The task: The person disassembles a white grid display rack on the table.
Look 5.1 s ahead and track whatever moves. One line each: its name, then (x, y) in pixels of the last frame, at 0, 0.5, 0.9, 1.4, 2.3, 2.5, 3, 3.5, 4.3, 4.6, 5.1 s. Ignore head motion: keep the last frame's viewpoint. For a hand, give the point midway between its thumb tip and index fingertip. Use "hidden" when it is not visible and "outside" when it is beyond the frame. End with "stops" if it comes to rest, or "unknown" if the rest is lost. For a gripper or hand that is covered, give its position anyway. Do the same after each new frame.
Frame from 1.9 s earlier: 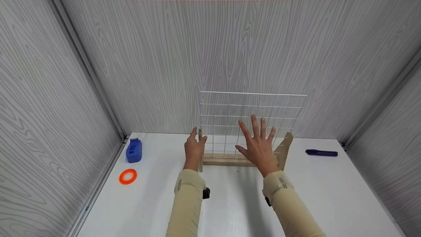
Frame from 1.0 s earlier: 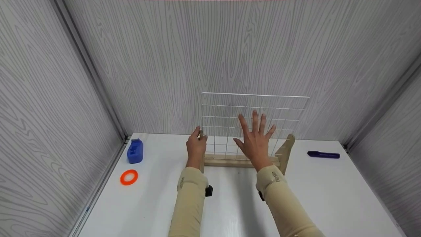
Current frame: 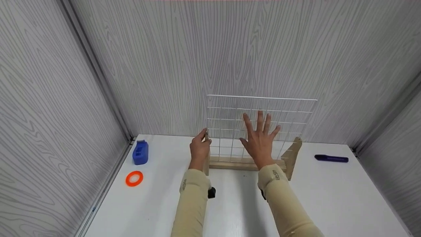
white wire grid panel: (255, 133) (254, 133) (254, 133) (254, 133) (254, 132) (254, 132) (259, 126) (260, 121) (262, 113) (264, 110) (266, 107)
right hand: (239, 124) (242, 119) (242, 118) (242, 117) (241, 116) (241, 116) (244, 110) (246, 105) (246, 97) (248, 94) (249, 89)

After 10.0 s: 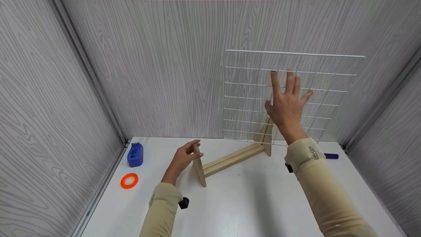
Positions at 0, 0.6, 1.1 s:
left hand: (199, 144) (201, 153) (203, 160)

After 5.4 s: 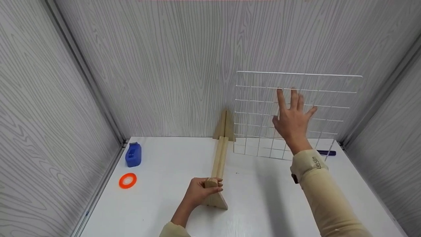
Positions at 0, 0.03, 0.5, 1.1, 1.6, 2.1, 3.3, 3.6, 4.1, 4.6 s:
white wire grid panel: hidden hidden (291, 121) (290, 126) (288, 132) (287, 139) (282, 151) (281, 154) (281, 157) (280, 159)

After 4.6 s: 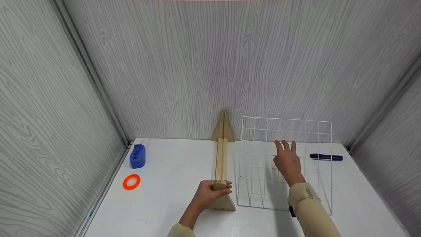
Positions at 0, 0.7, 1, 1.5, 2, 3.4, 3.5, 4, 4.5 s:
white wire grid panel: (285, 164) (287, 167) (285, 169) (285, 174) (286, 179) (286, 186) (286, 186) (285, 187) (283, 189)
right hand: (274, 145) (274, 149) (273, 152) (272, 156) (271, 160) (270, 168) stops

